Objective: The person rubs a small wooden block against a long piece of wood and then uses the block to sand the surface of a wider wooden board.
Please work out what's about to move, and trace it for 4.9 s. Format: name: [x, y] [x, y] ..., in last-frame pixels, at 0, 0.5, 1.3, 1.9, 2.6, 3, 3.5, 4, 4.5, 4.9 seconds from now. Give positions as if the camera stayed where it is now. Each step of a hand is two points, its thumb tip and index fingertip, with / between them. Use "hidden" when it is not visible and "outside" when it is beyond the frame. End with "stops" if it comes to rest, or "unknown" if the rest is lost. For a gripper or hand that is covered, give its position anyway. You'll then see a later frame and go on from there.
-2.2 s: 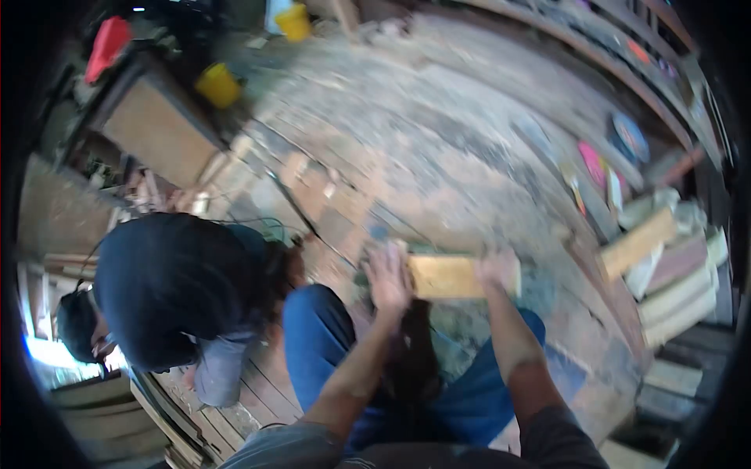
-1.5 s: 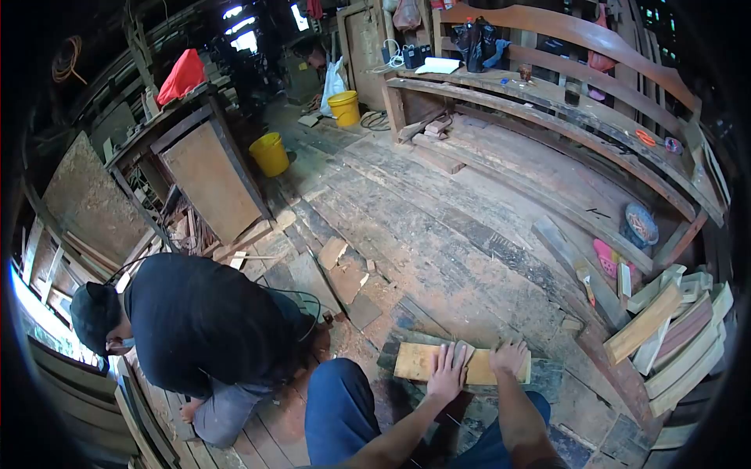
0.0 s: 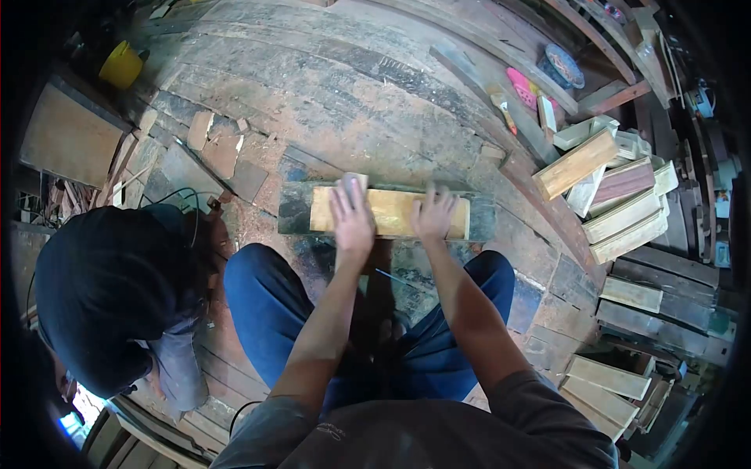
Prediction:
small sanding block: [354, 188] [369, 195] [379, 209] [343, 172] [361, 210] [361, 205] [357, 205] [361, 207] [346, 172] [345, 196]
left hand: [365, 204]/[353, 180] [374, 218]/[366, 190] [376, 226]/[371, 199] [351, 197]/[342, 171] [369, 229]/[360, 204] [365, 223]/[358, 197] [362, 228]/[356, 200] [366, 228]/[361, 200] [365, 181]/[352, 156] [361, 213]/[354, 189]

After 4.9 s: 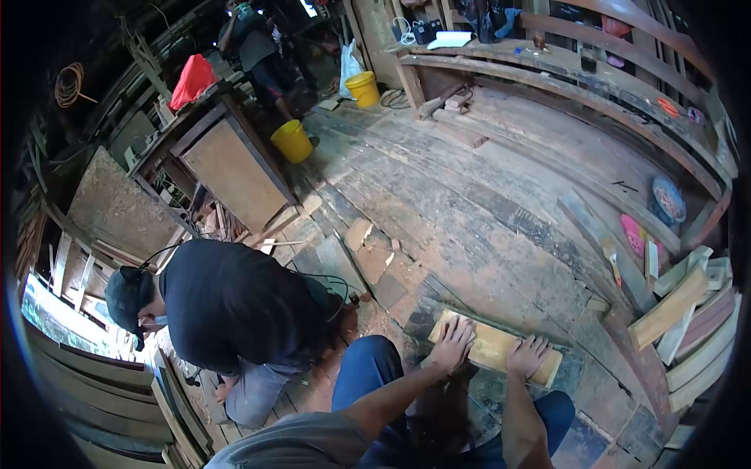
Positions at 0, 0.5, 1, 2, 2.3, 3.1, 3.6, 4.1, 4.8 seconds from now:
small sanding block: [462, 328] [458, 313] [465, 314] [466, 337] [463, 303] [473, 335] [474, 341] [474, 339] [466, 320]
left hand: [471, 344]/[471, 324] [469, 318]/[464, 300] [473, 320]/[467, 303] [472, 346]/[469, 328] [474, 307]/[469, 289] [480, 346]/[479, 325] [481, 349]/[481, 328] [480, 349]/[479, 329] [477, 327]/[474, 306]
right hand: [521, 340]/[535, 337] [505, 330]/[515, 328] stops

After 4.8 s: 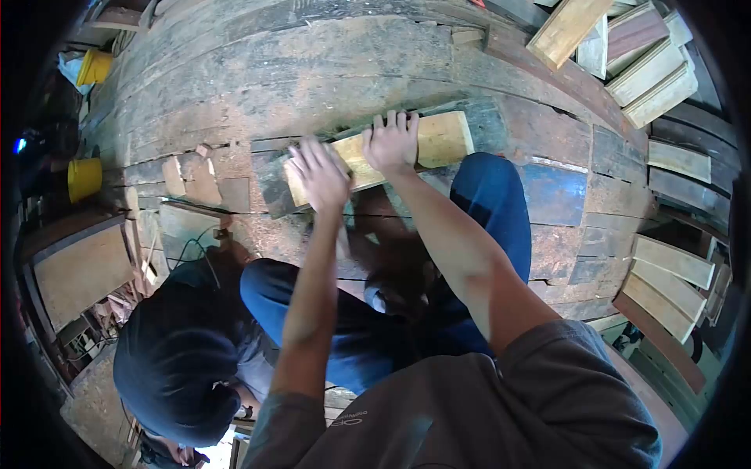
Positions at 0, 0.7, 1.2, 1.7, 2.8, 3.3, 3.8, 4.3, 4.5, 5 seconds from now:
small sanding block: [315, 158] [306, 156] [321, 155] [324, 164] [310, 144] [333, 171] [281, 176] [276, 178] [283, 183] [287, 186]
left hand: [333, 155]/[309, 137] [324, 148]/[297, 135] [336, 149]/[311, 137] [341, 163]/[320, 145] [328, 136]/[305, 124] [357, 174]/[335, 156] [299, 163]/[273, 159] [290, 165]/[265, 159] [299, 171]/[274, 161] [304, 175]/[282, 165]

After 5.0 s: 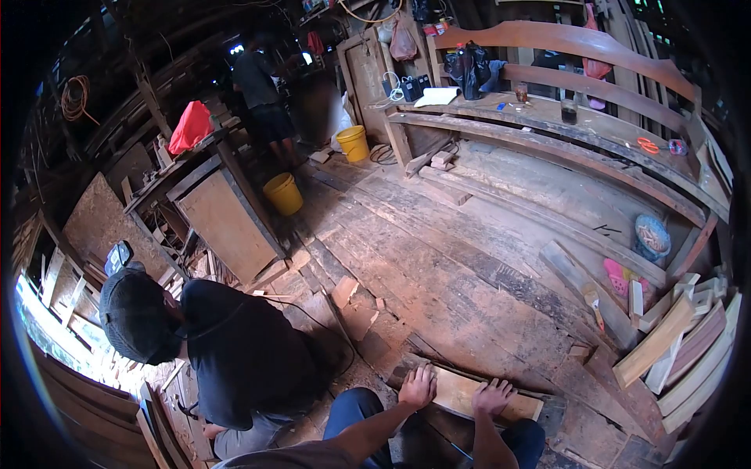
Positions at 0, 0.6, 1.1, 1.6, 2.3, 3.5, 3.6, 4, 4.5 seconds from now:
small sanding block: [421, 376] [421, 377] [421, 377] [421, 374] [426, 359] [425, 362] [425, 364] [421, 379] [433, 368]
left hand: [435, 380]/[429, 364] [436, 379]/[429, 363] [435, 379]/[428, 363] [436, 379]/[429, 362] [438, 369]/[434, 347] [436, 369]/[435, 351] [438, 371]/[437, 353] [434, 387]/[434, 370] [443, 377]/[443, 358]

